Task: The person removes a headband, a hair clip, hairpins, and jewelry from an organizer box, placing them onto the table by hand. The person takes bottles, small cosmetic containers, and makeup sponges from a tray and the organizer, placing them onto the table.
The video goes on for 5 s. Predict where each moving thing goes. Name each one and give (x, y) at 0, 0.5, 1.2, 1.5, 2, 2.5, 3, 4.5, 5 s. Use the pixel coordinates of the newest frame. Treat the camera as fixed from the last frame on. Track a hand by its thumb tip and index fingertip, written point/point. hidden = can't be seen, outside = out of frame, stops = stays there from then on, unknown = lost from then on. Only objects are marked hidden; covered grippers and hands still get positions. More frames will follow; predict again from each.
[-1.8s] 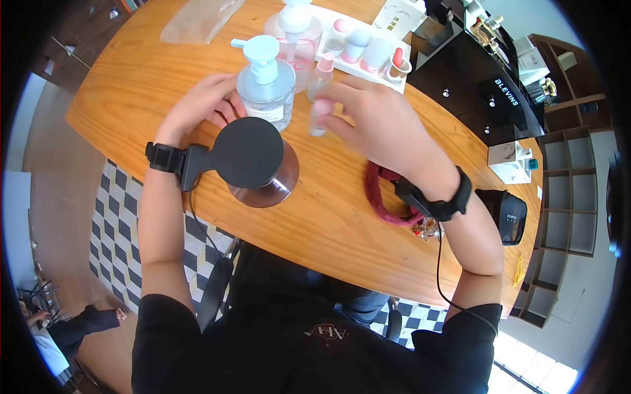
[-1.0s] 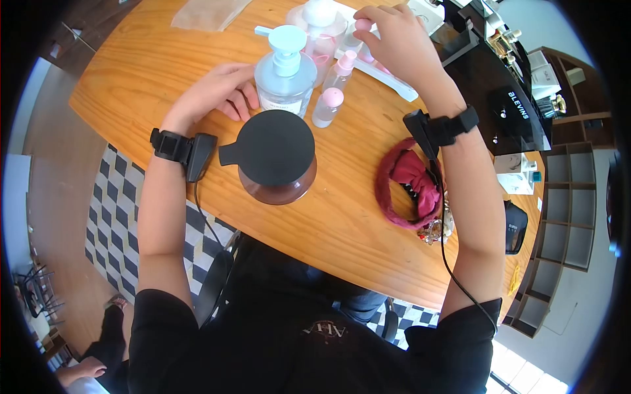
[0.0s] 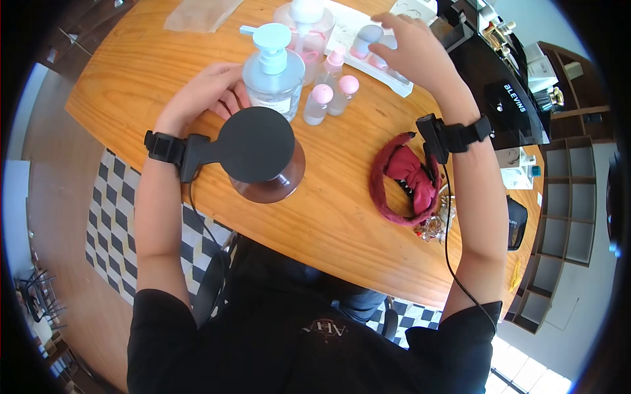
pale blue makeup sponge with pink base: (366, 41) (394, 32) (320, 140) stops
larger whitish makeup sponge with pink base: (382, 56) (382, 56) (382, 56) (386, 56) (372, 111) (346, 132) stops
small white-rimmed jar with red applicator: (408, 65) (408, 65) (408, 65) (408, 65) (408, 65) (408, 65) (406, 72) (359, 108) (359, 108)
left hand: (250, 64)/(249, 91) (249, 65)/(249, 89) (251, 66)/(249, 90) (251, 64)/(250, 89) (251, 66)/(252, 89) (251, 67)/(250, 87) (250, 66)/(249, 87) (238, 81)/(246, 91) (236, 83)/(244, 89)
right hand: (374, 39)/(377, 20) (402, 39)/(407, 27) (362, 106)/(367, 94) (391, 53)/(394, 36) (383, 113)/(385, 100) (409, 72)/(423, 59) (402, 84)/(414, 60) (435, 144)/(435, 149) (434, 141)/(436, 148)

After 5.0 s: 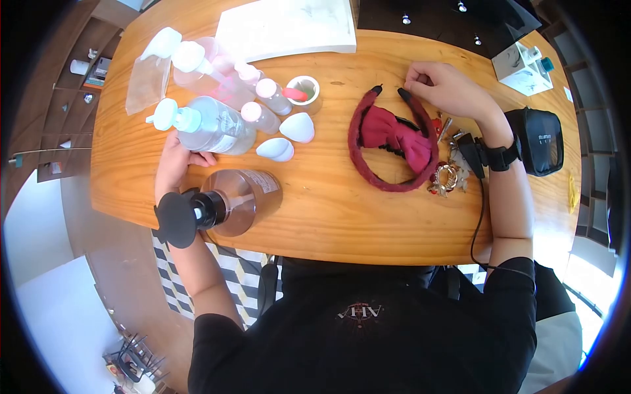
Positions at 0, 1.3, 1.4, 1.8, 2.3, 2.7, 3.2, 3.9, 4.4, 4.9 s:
slim white cosmetic bottle: (530, 56) (530, 56) (530, 56) (546, 57) (502, 87) stops
green bottle with teal cap: (543, 65) (543, 65) (543, 65) (543, 65) (543, 65) (543, 65) (545, 64) (532, 84) (523, 92) (535, 107)
right hand: (408, 82)/(415, 87) (532, 53)/(536, 41) (531, 57)/(536, 43) (555, 51)/(559, 47) (521, 74)/(524, 67) (557, 75)/(564, 67) (547, 69)/(552, 73) (550, 74)/(555, 69) (541, 80)/(547, 74) (505, 22)/(507, 21)

